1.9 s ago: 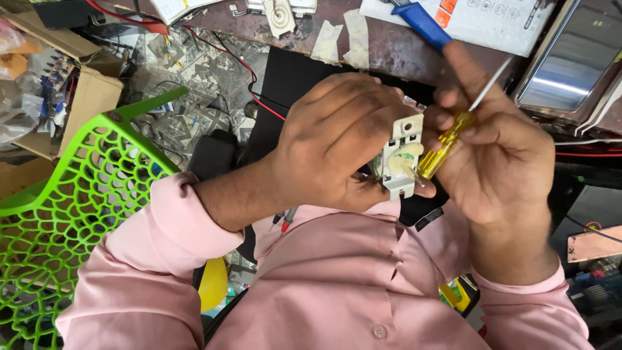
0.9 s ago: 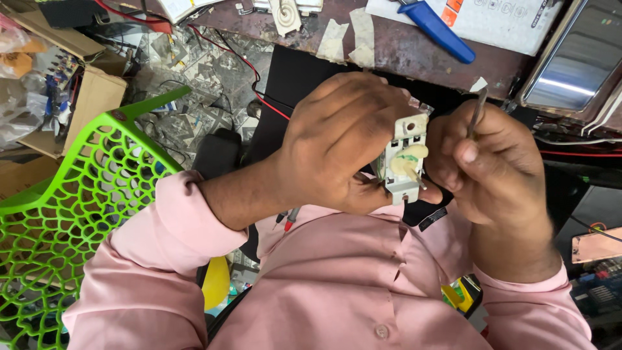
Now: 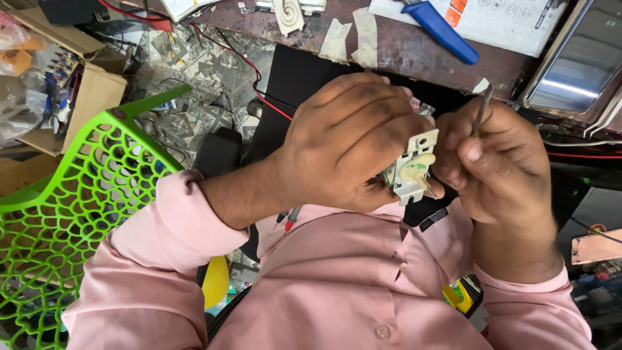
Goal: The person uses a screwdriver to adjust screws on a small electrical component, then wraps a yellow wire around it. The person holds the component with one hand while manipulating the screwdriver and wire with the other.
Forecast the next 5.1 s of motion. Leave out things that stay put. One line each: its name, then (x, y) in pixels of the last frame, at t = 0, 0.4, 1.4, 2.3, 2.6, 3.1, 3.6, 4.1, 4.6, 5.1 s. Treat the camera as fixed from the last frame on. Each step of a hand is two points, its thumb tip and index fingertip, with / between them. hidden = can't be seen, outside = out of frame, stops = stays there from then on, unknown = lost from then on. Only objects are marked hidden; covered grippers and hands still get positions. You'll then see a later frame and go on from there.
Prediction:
small metal and black electrical component: (412, 167) (413, 168) (424, 167) (430, 139) (419, 143) (411, 123) (408, 118) (406, 144) (404, 144) (392, 117)
yellow-handled screwdriver: (478, 122) (484, 118) (481, 171) (448, 157) (437, 148) (439, 114) (509, 53) (534, 17) (528, 9) (565, 0)
left hand: (430, 175)/(422, 118) (429, 172)/(425, 119) (411, 133)/(427, 122) (400, 124)/(395, 106) (390, 115)/(404, 98) (395, 103)/(397, 87) (439, 184)/(423, 121) (435, 189)/(411, 111) (438, 189)/(417, 105) (367, 137)/(422, 121)
right hand: (475, 144)/(459, 152) (481, 140)/(460, 145) (474, 184)/(495, 165) (454, 162)/(467, 165) (447, 149)/(462, 147) (451, 131)/(460, 121) (501, 79)/(524, 34) (535, 11)/(547, 15) (510, 70)/(540, 37) (464, 127)/(500, 77)

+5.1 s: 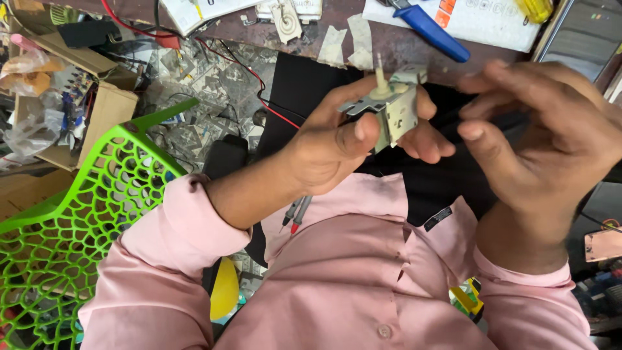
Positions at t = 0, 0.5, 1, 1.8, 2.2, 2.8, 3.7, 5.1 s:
small metal and black electrical component: (389, 112) (392, 107) (400, 93) (393, 111) (406, 113) (428, 138) (432, 144) (434, 143)
left hand: (364, 130)/(419, 116) (363, 108)/(415, 116) (364, 85)/(409, 92) (383, 120)/(399, 45) (398, 164)/(413, 66) (402, 201)/(424, 101) (407, 205)/(422, 129) (418, 172)/(427, 83)
right hand: (460, 120)/(492, 71) (428, 144)/(456, 86) (360, 140)/(420, 75) (395, 113)/(411, 89) (420, 111)/(420, 97) (431, 150)/(510, 91) (398, 192)/(523, 121) (464, 168)/(609, 47)

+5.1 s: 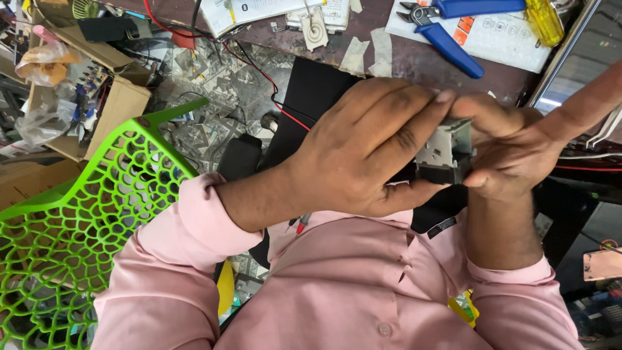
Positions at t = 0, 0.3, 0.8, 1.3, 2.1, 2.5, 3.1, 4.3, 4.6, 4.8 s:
small metal and black electrical component: (444, 152) (434, 160) (399, 136) (411, 152) (431, 187) (429, 183) (424, 169) (416, 165) (401, 176) (407, 195)
yellow wire loop: hidden hidden hidden hidden outside (447, 145) (458, 135) (425, 136) (452, 152) (484, 172)
left hand: (430, 176)/(445, 95) (423, 177)/(428, 119) (410, 156)/(393, 106) (417, 160)/(414, 119) (416, 203)/(434, 162) (420, 209)/(441, 161) (417, 199)/(420, 149) (404, 197)/(413, 155) (372, 199)/(408, 172) (386, 223)/(416, 186)
right hand: (469, 177)/(609, 73) (462, 182)/(604, 66) (421, 157)/(451, 68) outside outside (455, 154)/(465, 144) (490, 129)/(491, 130) (437, 134)/(444, 124) (477, 150)/(469, 157) (524, 164)/(496, 168)

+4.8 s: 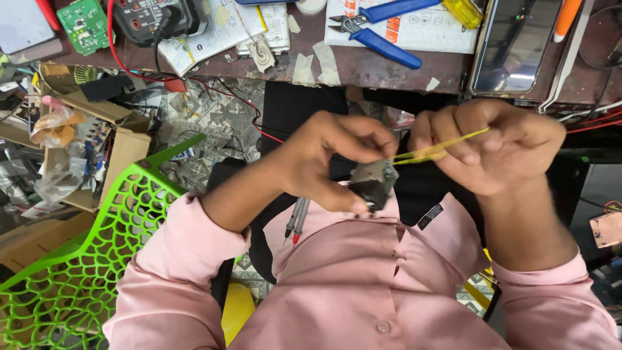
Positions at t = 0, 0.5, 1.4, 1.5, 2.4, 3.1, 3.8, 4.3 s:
small metal and black electrical component: (374, 183) (372, 142) (395, 141) (389, 136) (353, 101) (404, 147) (383, 153) (390, 131)
yellow wire loop: (437, 148) (456, 110) (385, 163) (387, 153) (399, 143) (424, 140) (405, 156) (395, 140)
left hand: (359, 212)/(381, 173) (370, 169)/(365, 118) (374, 145)/(392, 116) (378, 147)/(381, 109) (368, 116)/(326, 74) (381, 196)/(406, 179) (392, 169)/(402, 131) (378, 144)/(390, 116)
right hand: (474, 134)/(448, 142) (455, 125)/(432, 87) (383, 147)/(394, 124) (380, 157)/(402, 144) (527, 162)/(471, 156) (422, 149)/(424, 137) (402, 174)/(411, 171) (400, 177)/(391, 175)

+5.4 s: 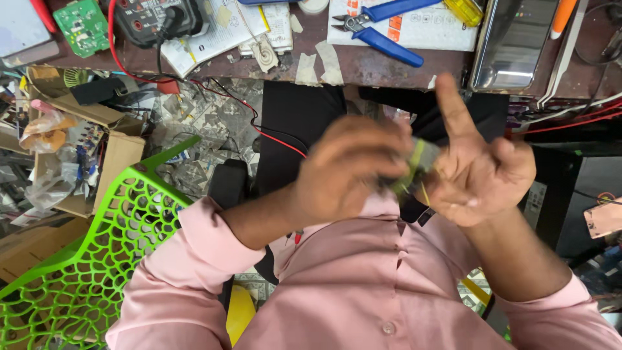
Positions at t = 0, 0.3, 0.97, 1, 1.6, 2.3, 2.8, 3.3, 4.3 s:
small metal and black electrical component: (413, 165) (344, 84) (421, 155) (423, 155) (403, 164) (388, 139) (377, 117) (393, 130) (408, 174)
yellow wire loop: (417, 165) (385, 127) (426, 147) (428, 145) (415, 167) (398, 152) (393, 139) (407, 149) (412, 168)
left hand: (380, 175)/(397, 162) (328, 104)/(333, 72) (395, 185)/(413, 183) (397, 184)/(413, 182) (402, 183)/(416, 144) (389, 146)/(387, 124) (368, 130)/(354, 119) (382, 145)/(362, 139) (422, 175)/(435, 152)
right hand: (507, 141)/(438, 81) (489, 141)/(474, 139) (451, 156)/(502, 69) (434, 156)/(508, 69) (415, 170)/(463, 123) (437, 235)/(406, 225) (497, 161)/(470, 160) (506, 143)/(447, 115) (420, 191)/(487, 140)

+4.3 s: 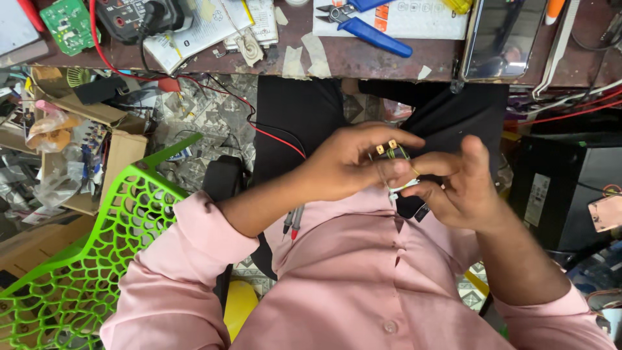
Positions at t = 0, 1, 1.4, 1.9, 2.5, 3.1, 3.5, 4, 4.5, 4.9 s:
small metal and black electrical component: (397, 167) (380, 179) (392, 181) (395, 160) (389, 136) (395, 143) (397, 151) (398, 162) (415, 136) (410, 153)
yellow wire loop: (400, 160) (395, 185) (398, 177) (400, 167) (381, 146) (384, 150) (386, 155) (389, 169) (406, 138) (410, 141)
left hand: (409, 167)/(423, 144) (388, 187)/(392, 174) (394, 172)/(392, 162) (394, 148)/(385, 135) (381, 135)/(375, 122) (386, 131)/(370, 122) (384, 140)/(379, 133) (379, 152)/(354, 153) (396, 150)/(384, 104) (390, 162)/(400, 131)
right hand: (411, 184)/(473, 130) (411, 185)/(414, 178) (403, 182)/(403, 176) (396, 180)/(418, 187) (394, 159)/(415, 120) (391, 159)/(410, 130) (395, 165)/(410, 136) (401, 176)/(408, 147) (412, 151)/(439, 122) (403, 171)/(423, 130)

